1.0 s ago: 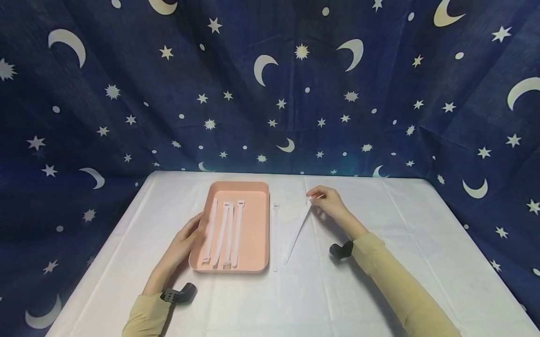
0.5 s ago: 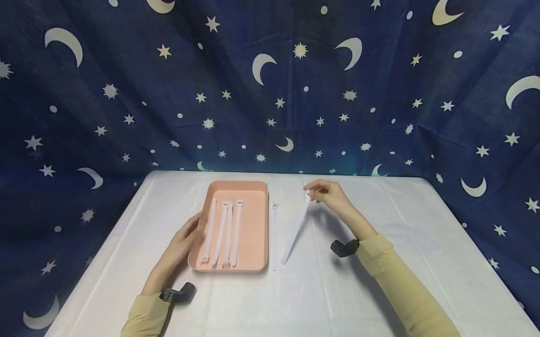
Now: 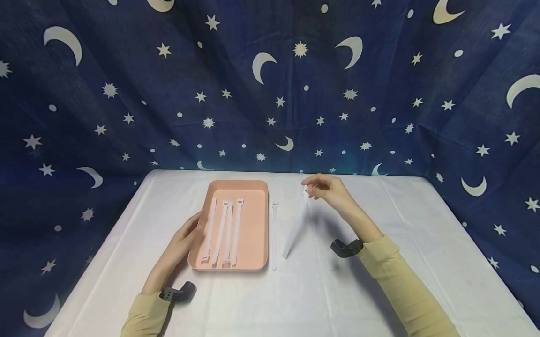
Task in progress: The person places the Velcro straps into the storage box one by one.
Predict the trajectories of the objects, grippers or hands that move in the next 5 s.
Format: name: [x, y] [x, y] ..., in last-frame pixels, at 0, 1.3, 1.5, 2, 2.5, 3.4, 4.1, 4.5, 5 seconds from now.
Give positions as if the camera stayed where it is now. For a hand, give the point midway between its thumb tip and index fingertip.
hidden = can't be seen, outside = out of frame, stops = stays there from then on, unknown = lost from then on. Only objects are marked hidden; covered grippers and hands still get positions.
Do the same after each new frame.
white Velcro strap: [296, 222] [280, 205] [269, 211] [251, 222] [246, 237] [252, 224] [247, 230] stops
right hand: [307, 187] [284, 182] [273, 185] [251, 200] [245, 212] [257, 191] [250, 194] [248, 196] [247, 199]

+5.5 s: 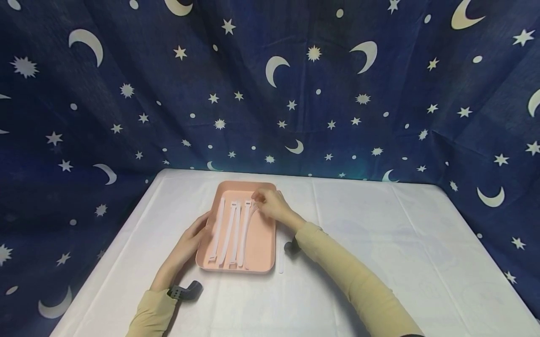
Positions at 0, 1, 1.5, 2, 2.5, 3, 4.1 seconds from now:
right hand: [256, 202] [261, 205] [270, 208] [281, 208] [286, 207] stops

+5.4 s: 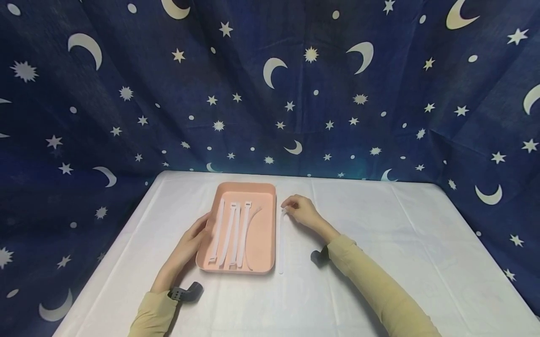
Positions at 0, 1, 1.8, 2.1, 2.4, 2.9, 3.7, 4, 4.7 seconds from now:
white Velcro strap: [281, 240] [283, 236] [288, 234] [289, 234] [290, 233] [290, 232] [293, 223] [292, 221] [289, 218]
right hand: [286, 208] [294, 203] [300, 199] [301, 198] [302, 197] [302, 197] [306, 187] [308, 184] [303, 177]

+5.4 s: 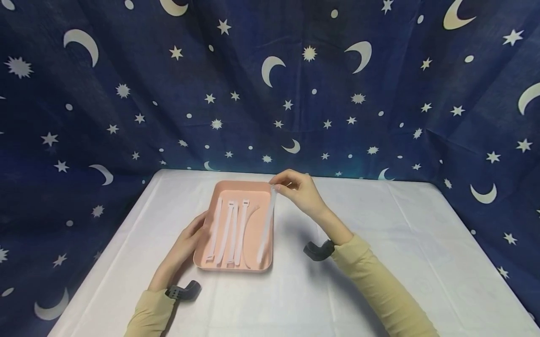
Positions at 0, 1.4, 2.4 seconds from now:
white Velcro strap: [267, 225] [264, 234] [263, 235]
right hand: [274, 185] [266, 198] [263, 202]

